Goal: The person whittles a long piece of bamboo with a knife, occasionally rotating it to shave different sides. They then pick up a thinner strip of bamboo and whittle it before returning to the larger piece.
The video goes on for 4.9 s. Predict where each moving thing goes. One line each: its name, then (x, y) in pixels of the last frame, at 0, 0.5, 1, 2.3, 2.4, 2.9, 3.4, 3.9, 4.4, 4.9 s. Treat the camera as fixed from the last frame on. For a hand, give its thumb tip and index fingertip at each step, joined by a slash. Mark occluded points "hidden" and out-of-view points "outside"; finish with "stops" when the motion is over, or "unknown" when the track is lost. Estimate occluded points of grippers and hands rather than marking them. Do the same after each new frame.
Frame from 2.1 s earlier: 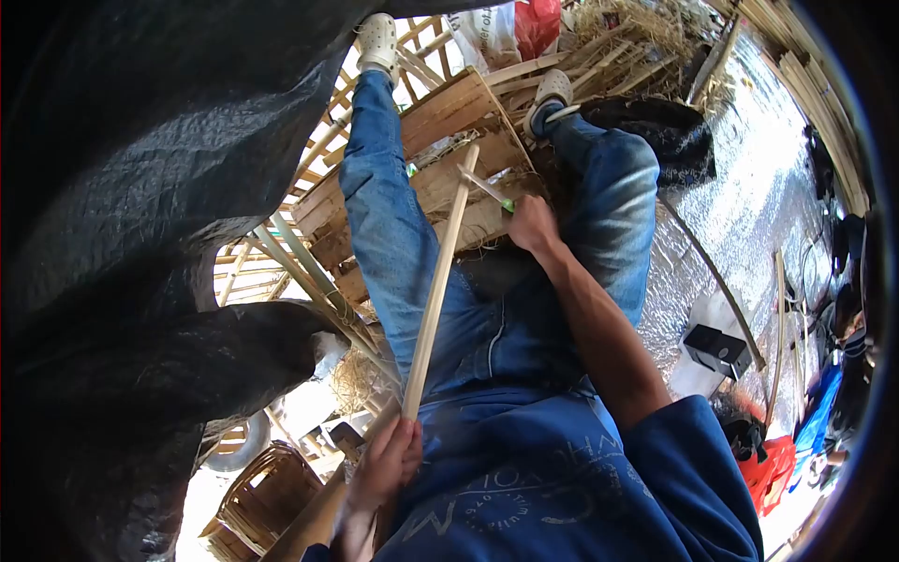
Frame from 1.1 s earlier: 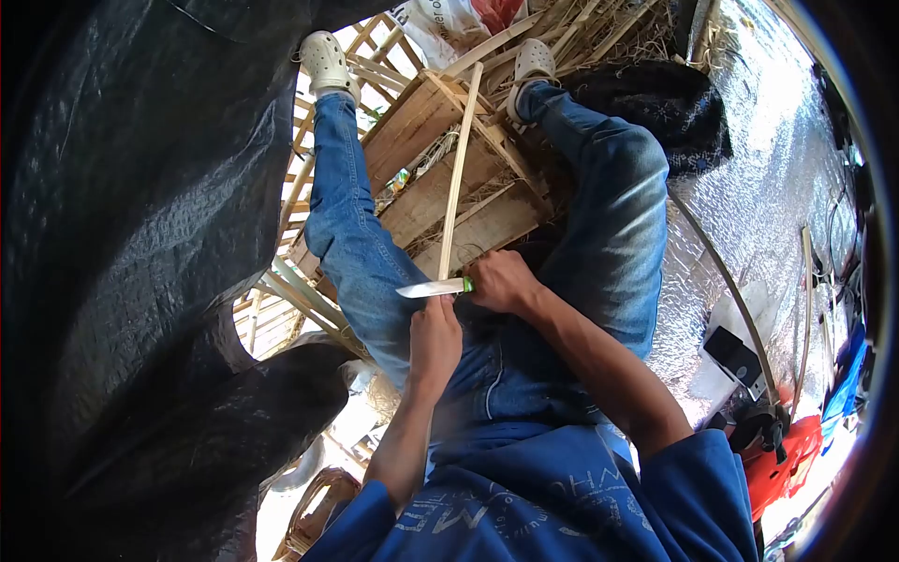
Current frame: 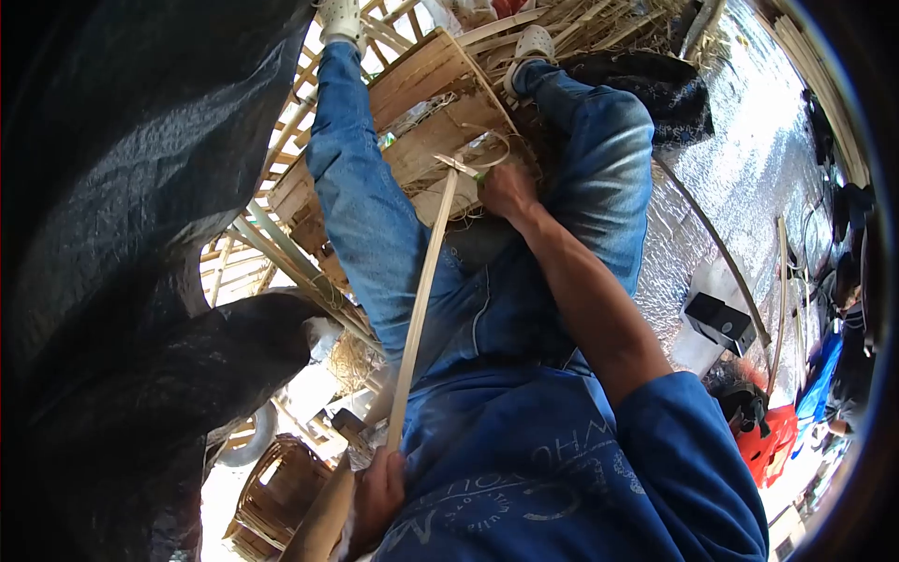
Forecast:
long bamboo strip: (412, 344) (402, 288) (459, 189) (411, 234) (410, 222) (416, 236) (427, 295) (403, 263) (433, 224) (406, 316)
knife with green handle: (473, 173) (501, 140) (502, 123) (443, 223) (444, 218) (437, 232) (465, 155) (475, 179) (444, 213) (469, 155)
left hand: (400, 453)/(400, 460) (382, 396)/(399, 411) (445, 227)/(460, 245) (397, 253)/(424, 272) (400, 229)/(428, 250) (405, 242)/(419, 278) (410, 355)/(421, 394) (396, 291)/(415, 306) (434, 228)/(441, 248) (399, 383)/(413, 403)
right hand: (485, 178)/(493, 182) (478, 146)/(477, 174) (474, 131)/(467, 149) (455, 228)/(461, 221) (455, 228)/(461, 220) (454, 232)/(452, 223) (480, 165)/(489, 171) (473, 185)/(480, 187) (462, 219)/(469, 214) (480, 171)/(490, 175)

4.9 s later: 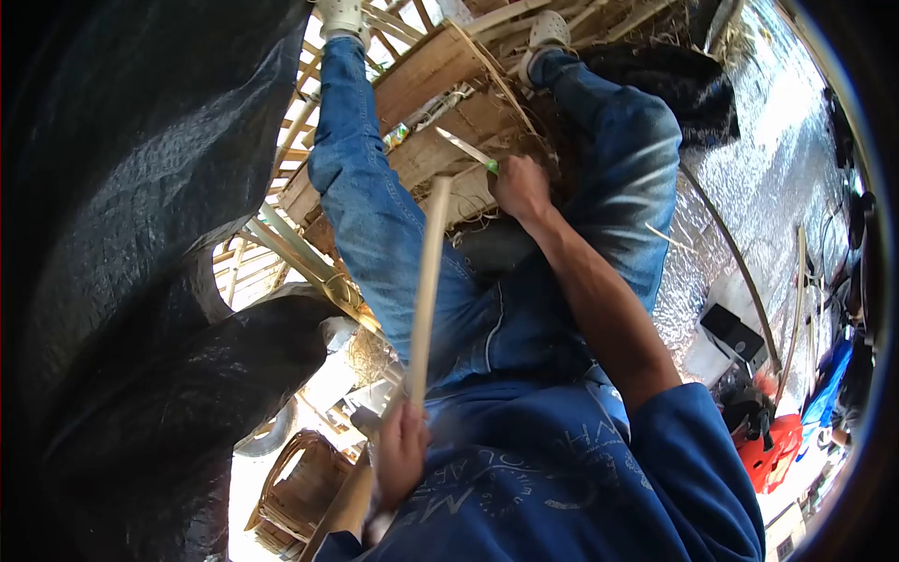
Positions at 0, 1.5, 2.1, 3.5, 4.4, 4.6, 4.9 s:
long bamboo strip: (421, 337) (435, 328) (446, 252) (455, 331) (447, 298) (470, 254) (504, 197)
knife with green handle: (483, 159) (490, 161) (455, 236) (489, 155) (515, 145) (524, 135) (557, 114)
left hand: (415, 405)/(429, 421) (428, 387)/(436, 392) (452, 273)/(445, 265) (441, 383)/(447, 393) (441, 354)/(442, 363) (461, 278)/(468, 299) (509, 202)/(510, 225)
right hand: (495, 177)/(506, 180) (493, 176)/(503, 181) (481, 238)/(486, 234) (500, 174)/(506, 176) (502, 155)/(507, 170) (499, 141)/(493, 164) (532, 110)/(523, 132)

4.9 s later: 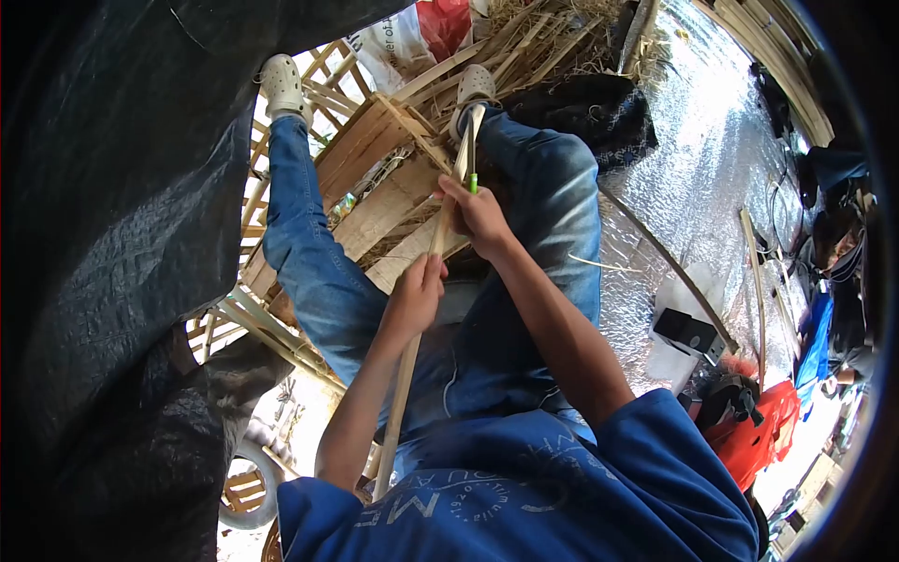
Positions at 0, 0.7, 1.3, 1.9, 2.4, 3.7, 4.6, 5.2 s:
long bamboo strip: (434, 256) (416, 290) (411, 293) (394, 245) (396, 268) (398, 275) (394, 250) (390, 255)
knife with green handle: (472, 171) (469, 171) (445, 196) (404, 263) (401, 280) (406, 285) (407, 281) (406, 276)
left hand: (437, 260)/(443, 280) (405, 332)/(421, 340) (397, 332)/(406, 333) (388, 268)/(393, 282) (390, 313)/(396, 319) (391, 328)/(397, 334) (386, 287)/(403, 298) (387, 299)/(399, 303)
right hand: (449, 173)/(445, 193) (436, 187)/(437, 204) (423, 210)/(418, 226) (414, 266)/(426, 267) (424, 271)/(431, 272) (433, 267)/(436, 268) (422, 283)/(430, 278) (421, 277)/(425, 271)

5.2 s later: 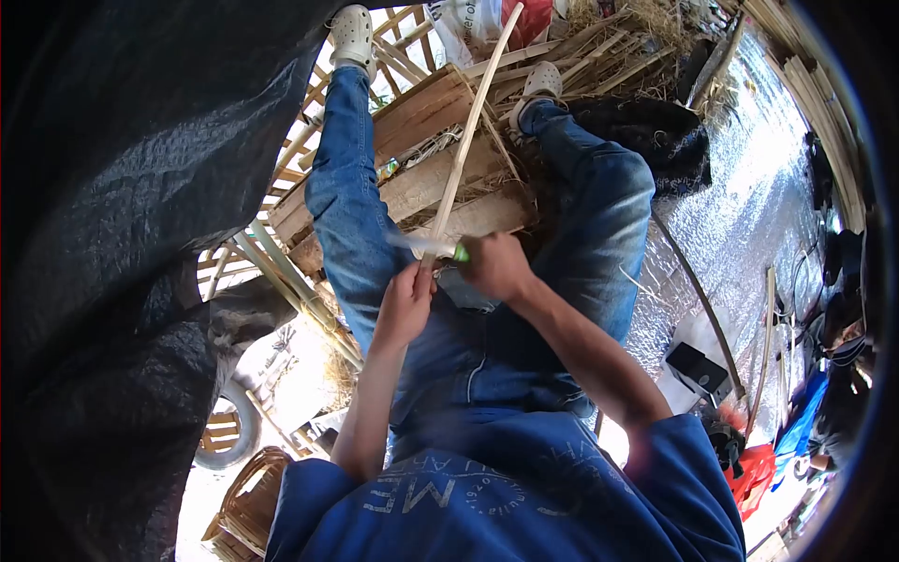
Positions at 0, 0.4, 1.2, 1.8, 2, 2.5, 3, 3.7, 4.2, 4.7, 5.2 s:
long bamboo strip: (440, 225) (448, 235) (458, 218) (436, 233) (447, 235) (421, 233) (399, 229) (423, 190) (428, 205) (452, 202) (462, 195)
knife with green handle: (449, 250) (470, 194) (508, 173) (496, 175) (481, 186) (477, 178) (472, 178) (472, 179) (463, 176) (484, 177) (492, 174)
left hand: (428, 268)/(438, 275) (435, 276)/(437, 277) (441, 263)/(447, 276) (411, 293)/(419, 299) (406, 315)/(413, 310) (331, 314)/(345, 302) (288, 320)/(329, 283) (297, 288)/(316, 278) (312, 316)/(311, 306) (334, 328)/(329, 313) (348, 305)/(336, 297)
right hand: (465, 254)/(470, 249) (486, 213)/(488, 217) (474, 189)/(474, 192) (484, 183)/(486, 190) (471, 190)/(483, 190) (483, 184)/(490, 192) (475, 184)/(481, 206) (473, 185)/(477, 207) (468, 188)/(472, 204) (489, 178)/(488, 195) (495, 181)/(496, 188)

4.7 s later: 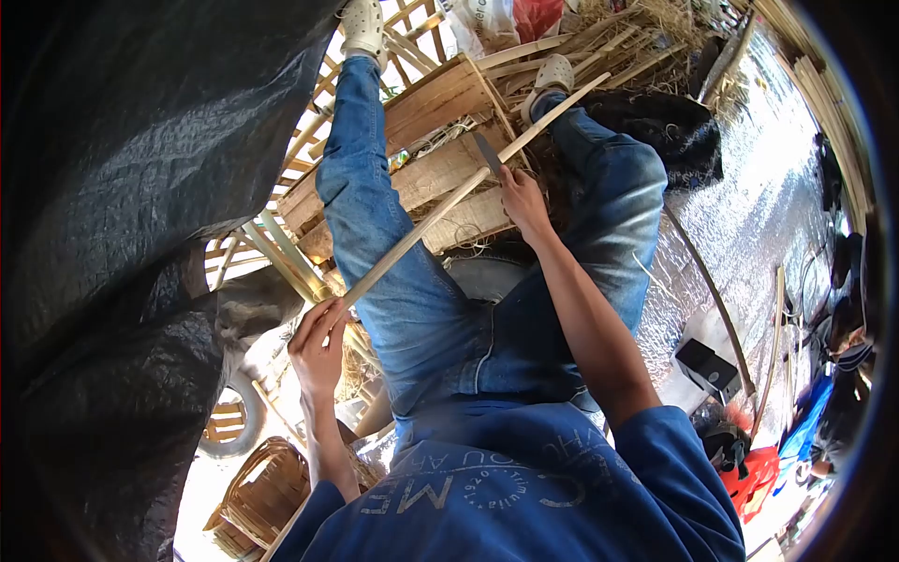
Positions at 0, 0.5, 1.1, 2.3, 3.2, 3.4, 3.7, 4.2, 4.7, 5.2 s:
long bamboo strip: (464, 190) (474, 182) (478, 180) (479, 170) (481, 171) (482, 170) (466, 178) (459, 187) (455, 194) (467, 166)
knife with green handle: (496, 166) (504, 164) (505, 162) (536, 127) (517, 146) (515, 146) (499, 149) (484, 162) (500, 163) (511, 143)
left hand: (342, 315)/(337, 299) (357, 292)/(345, 284) (363, 288)/(363, 273) (371, 268)/(362, 274) (374, 264)/(362, 274) (369, 268)/(357, 279) (343, 298)/(335, 307) stops
right hand: (501, 167)/(499, 185) (507, 171)/(508, 178) (510, 164)/(511, 173) (534, 130)/(535, 142) (518, 147)/(518, 152) (516, 148)/(515, 159) (502, 152)/(500, 165) (487, 165)/(487, 170) (502, 169)/(505, 183) (518, 151)/(515, 166)

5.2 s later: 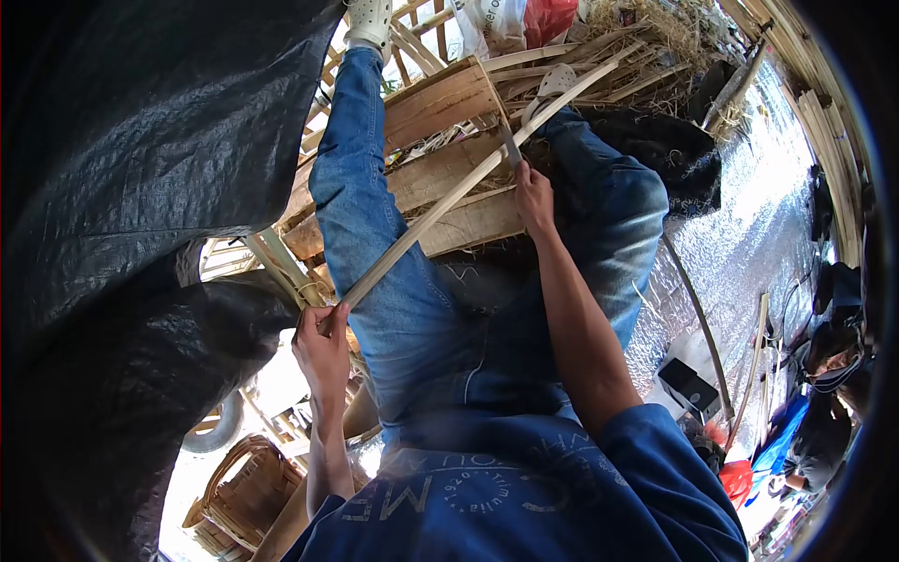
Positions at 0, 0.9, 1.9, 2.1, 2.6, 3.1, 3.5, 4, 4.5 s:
long bamboo strip: (473, 178) (473, 194) (476, 198) (471, 202) (480, 197) (483, 194) (501, 183) (478, 182) (482, 182)
knife with green handle: (514, 155) (452, 197) (480, 189) (478, 193) (512, 174) (427, 241) (521, 179) (512, 159) (499, 171)
left hand: (344, 305)/(333, 317) (349, 299)/(335, 308) (354, 296)/(339, 303) (355, 297)/(340, 304) (356, 296)/(341, 303) (357, 295)/(344, 303) (326, 333)/(313, 340) (302, 379)/(295, 383) (398, 290)/(380, 264)
right hand: (521, 163)/(515, 177) (470, 194)/(476, 212) (484, 195)/(487, 211) (481, 202)/(486, 214) (504, 189)/(508, 196) (451, 234)/(459, 240) (516, 179)/(507, 200) (495, 161)/(496, 173) (479, 181)/(478, 189)

